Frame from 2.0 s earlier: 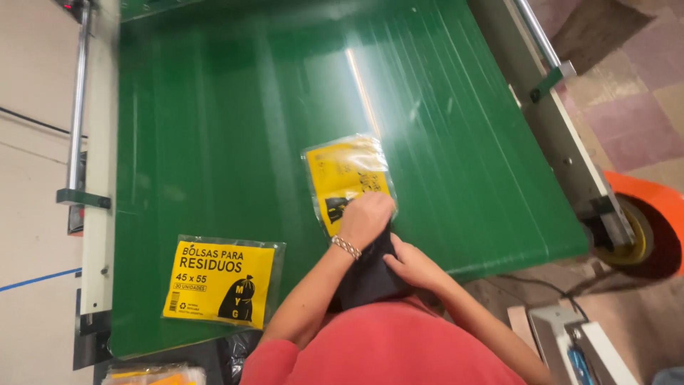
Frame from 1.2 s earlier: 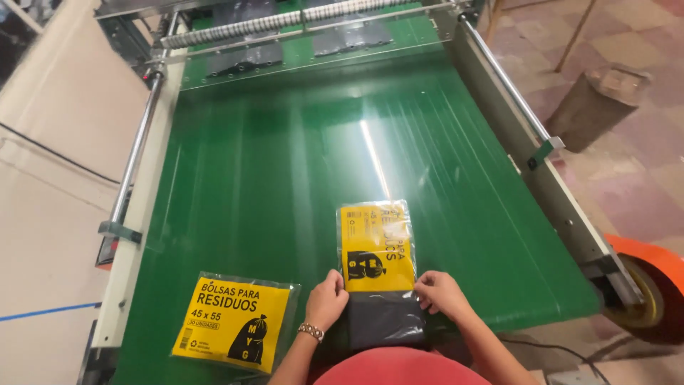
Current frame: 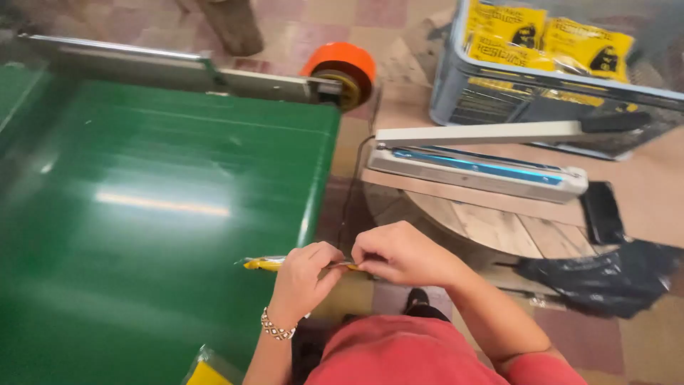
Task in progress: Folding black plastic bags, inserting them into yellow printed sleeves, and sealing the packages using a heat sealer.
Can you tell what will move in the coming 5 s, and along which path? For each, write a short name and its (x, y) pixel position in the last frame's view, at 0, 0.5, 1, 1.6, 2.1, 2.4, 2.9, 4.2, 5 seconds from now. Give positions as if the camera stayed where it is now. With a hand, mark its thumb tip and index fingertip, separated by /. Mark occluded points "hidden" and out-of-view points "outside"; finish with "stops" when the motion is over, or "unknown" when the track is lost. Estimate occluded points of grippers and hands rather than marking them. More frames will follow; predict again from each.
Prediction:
yellow printed sleeve package: (299, 263) (497, 231) (473, 193) (462, 195) (457, 188) (459, 188) (464, 182) (466, 178) (467, 184)
white heat sealer arm: (508, 132) (508, 132) (508, 132) (509, 119) (477, 143) (477, 145) (473, 145) (475, 142) (480, 147)
left hand: (346, 265)/(341, 263) (469, 202)/(470, 210) (438, 165)/(440, 169) (427, 164)/(432, 171) (425, 158)/(428, 163) (426, 156)/(429, 161) (452, 157)/(442, 160) (450, 164)/(447, 158) (454, 163)/(444, 153)
right hand: (355, 267)/(367, 266) (556, 197)/(515, 187) (511, 163)/(509, 165) (500, 118)/(511, 118) (484, 127)/(492, 136) (485, 126)/(493, 138) (482, 127)/(492, 140) (490, 121)/(499, 139) (488, 123)/(497, 141)

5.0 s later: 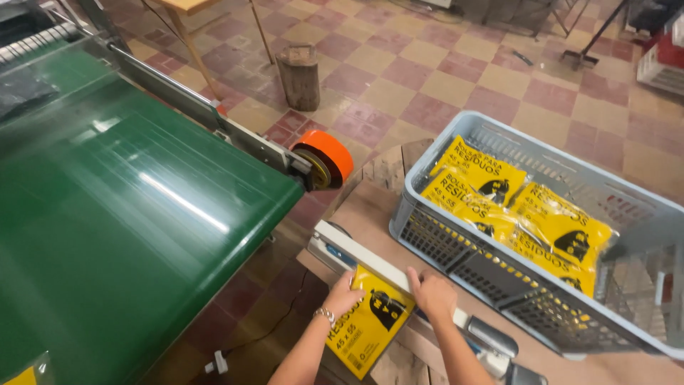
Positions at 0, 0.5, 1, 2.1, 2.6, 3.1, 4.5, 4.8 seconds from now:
yellow printed sleeve package: (369, 319) (371, 318) (273, 346) (173, 359) (625, 282) (580, 260) (559, 264) (559, 264)
yellow printed sleeve package: (29, 372) (29, 372) (29, 372) outside outside (260, 332) (374, 333) (375, 329)
white heat sealer arm: (408, 284) (424, 271) (415, 271) stops
left hand: (364, 291)/(363, 276) (354, 299)/(352, 285) (242, 344)/(237, 327) outside/(7, 381) unknown
right hand: (410, 266)/(420, 287) (401, 261)/(406, 261) (263, 335)/(279, 334) (174, 358)/(183, 367) (662, 332)/outside (598, 258)/(596, 255) (421, 315)/(418, 318) (423, 314)/(424, 317)

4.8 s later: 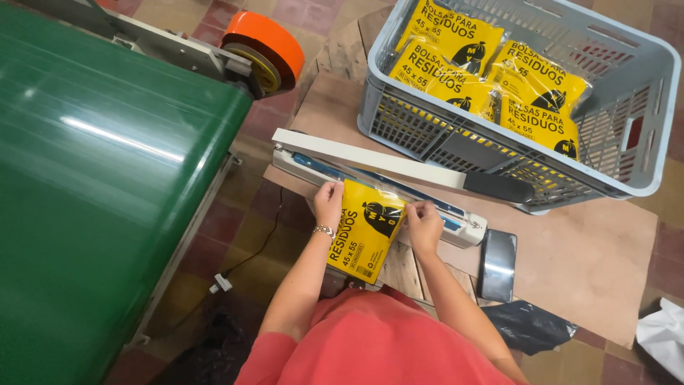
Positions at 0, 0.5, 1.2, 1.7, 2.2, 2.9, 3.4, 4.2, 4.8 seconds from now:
yellow printed sleeve package: (364, 230) (363, 226) (362, 222) (355, 230) (361, 225) (360, 235) (369, 246) (411, 287) (657, 93)
white heat sealer arm: (401, 165) (399, 168) (389, 183) (382, 181) (382, 181) (391, 179) (405, 180) stops
left hand: (342, 185)/(344, 191) (339, 180)/(342, 188) (342, 178)/(344, 186) (357, 196)/(346, 193) (360, 197)/(350, 192) (345, 190)/(348, 196) (342, 215)/(344, 220) (394, 267)/(391, 248) (480, 157)/(475, 149)
right hand: (409, 205)/(410, 208) (391, 185)/(396, 185) (395, 166)/(405, 178) (391, 162)/(406, 181) (389, 167)/(397, 178) (394, 158)/(396, 168) (370, 222)/(372, 207) (407, 271)/(413, 262) (639, 100)/(648, 87)

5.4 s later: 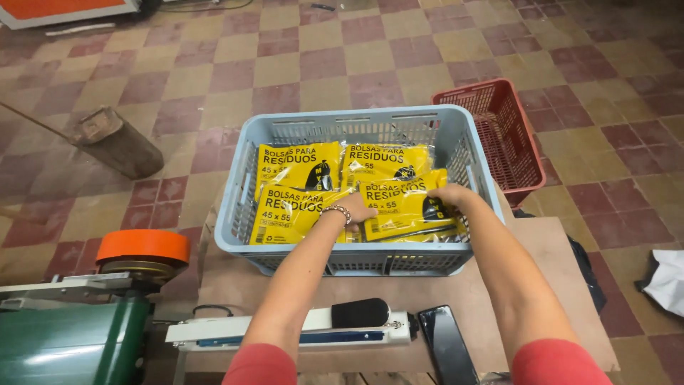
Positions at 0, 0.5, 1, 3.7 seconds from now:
yellow printed sleeve package: (406, 205) (386, 221) (384, 224) hidden
left hand: (374, 214)/(363, 213) (368, 243)/(364, 216) (362, 244)/(364, 218) unknown
right hand: (423, 193)/(439, 194) (406, 230)/(412, 220) (403, 235)/(410, 227) outside

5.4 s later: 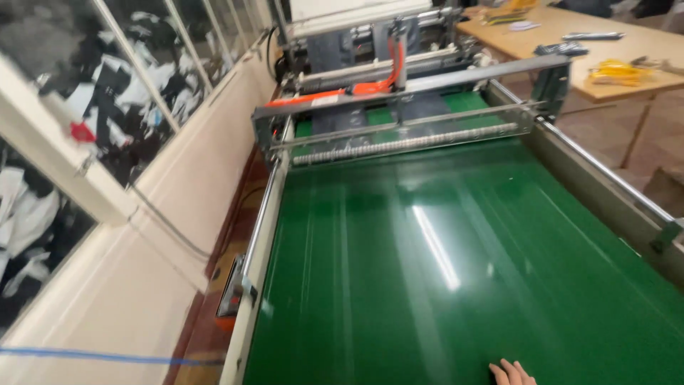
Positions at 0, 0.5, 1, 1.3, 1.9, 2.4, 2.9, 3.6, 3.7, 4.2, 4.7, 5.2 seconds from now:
stack of black plastic bags: (340, 130) (340, 130) (340, 130) (340, 130) (320, 304) (328, 305) (329, 301) (337, 302) (339, 303) (361, 302) (373, 290) (367, 280)

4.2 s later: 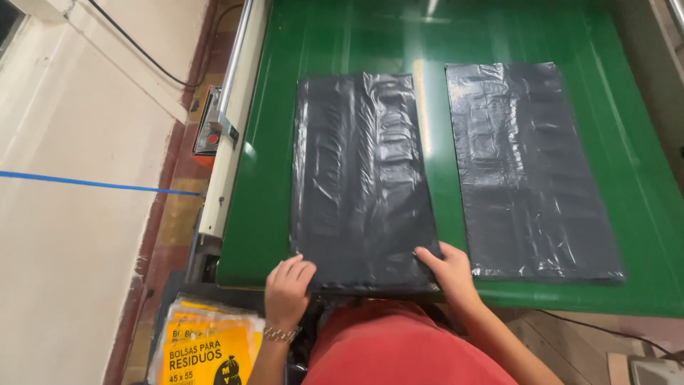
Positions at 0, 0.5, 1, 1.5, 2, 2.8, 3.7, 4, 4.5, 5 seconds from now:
stack of black plastic bags: (361, 182) (371, 165) (370, 167) (370, 157) (367, 190) (370, 194) (375, 212) (352, 211) stops
stack of black plastic bags: (526, 171) (526, 171) (526, 171) (526, 171) (526, 171) (526, 171) (526, 171) (526, 171) (511, 171) (517, 186)
left hand: (300, 281)/(314, 269) (327, 166)/(320, 162) (316, 167)/(316, 163) (315, 158)/(314, 159) (299, 172)/(304, 169) (361, 226)/(344, 191) (337, 204)/(332, 212) (326, 203)/(313, 192) (519, 306)/(512, 256) (484, 252)/(480, 242)
right hand: (418, 251)/(420, 261) (451, 156)/(452, 164) (398, 122)/(425, 108) (394, 96)/(404, 79) (430, 205)/(422, 202) (373, 192)/(385, 162) (401, 240)/(395, 232) (565, 239)/(567, 229) (580, 242)/(591, 251) (647, 241)/(615, 240)

